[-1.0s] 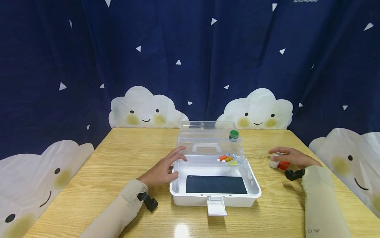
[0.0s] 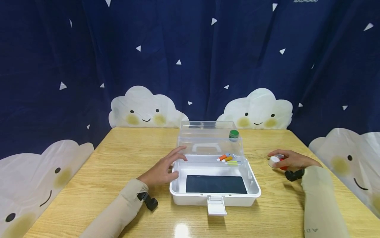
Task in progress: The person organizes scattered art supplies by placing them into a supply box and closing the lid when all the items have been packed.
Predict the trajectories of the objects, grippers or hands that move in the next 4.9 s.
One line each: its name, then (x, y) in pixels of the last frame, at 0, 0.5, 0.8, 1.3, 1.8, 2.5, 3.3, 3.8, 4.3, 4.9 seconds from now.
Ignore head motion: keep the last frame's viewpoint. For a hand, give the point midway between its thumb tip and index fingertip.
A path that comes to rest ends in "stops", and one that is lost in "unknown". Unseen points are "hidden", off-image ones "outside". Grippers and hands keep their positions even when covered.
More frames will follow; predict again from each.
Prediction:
small paint jar with white lid: (274, 162) (273, 161) (273, 161) (273, 161) (272, 160) (272, 157) (270, 148) (268, 142) (265, 137) (261, 134)
right hand: (272, 160) (273, 162) (272, 162) (272, 162) (271, 161) (271, 156) (268, 147) (266, 141) (265, 136) (260, 134)

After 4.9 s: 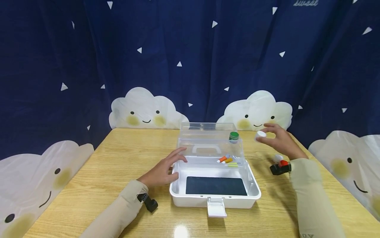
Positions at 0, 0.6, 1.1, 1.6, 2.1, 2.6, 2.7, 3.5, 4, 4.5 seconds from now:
small paint jar with white lid: (261, 136) (251, 133) (245, 131) (238, 128) (230, 129) (224, 132) (224, 132) (221, 135) stops
right hand: (260, 136) (251, 133) (245, 131) (237, 129) (229, 130) (223, 132) (223, 132) (220, 136) stops

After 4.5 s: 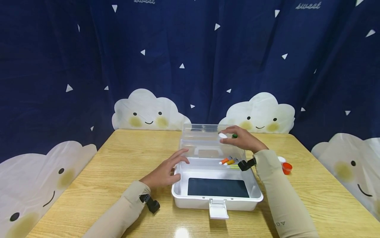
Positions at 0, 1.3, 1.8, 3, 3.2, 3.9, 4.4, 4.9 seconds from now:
right hand: (222, 137) (223, 138) (225, 138) (225, 139) (225, 139) (233, 137) (244, 133) (256, 131)

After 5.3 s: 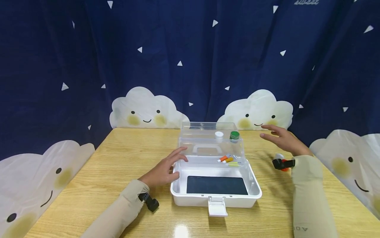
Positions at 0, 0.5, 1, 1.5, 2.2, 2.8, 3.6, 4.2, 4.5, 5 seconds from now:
right hand: (262, 131) (266, 135) (269, 137) (272, 142) (273, 150) (274, 154) (276, 157) (276, 159) stops

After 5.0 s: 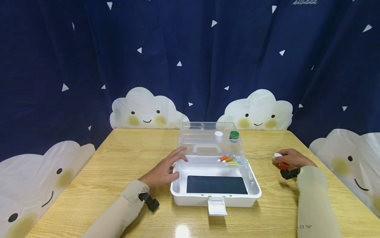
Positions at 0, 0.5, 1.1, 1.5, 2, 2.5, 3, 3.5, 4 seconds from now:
small paint jar with white lid: (277, 157) (275, 155) (270, 153) (267, 153) (265, 149) (263, 143) (263, 135) (261, 131) (255, 129)
right hand: (275, 159) (272, 157) (267, 153) (265, 153) (262, 150) (260, 143) (261, 134) (258, 131) (252, 130)

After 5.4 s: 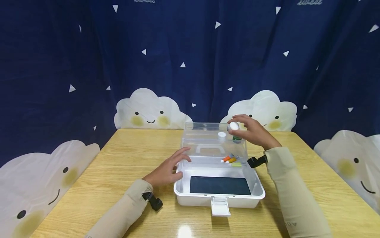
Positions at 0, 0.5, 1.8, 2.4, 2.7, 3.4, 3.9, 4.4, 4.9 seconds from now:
small paint jar with white lid: (233, 128) (224, 126) (208, 132) (207, 134) stops
right hand: (230, 128) (222, 127) (206, 133) (205, 135) (204, 136) (204, 136) (204, 136) (206, 134) (212, 133)

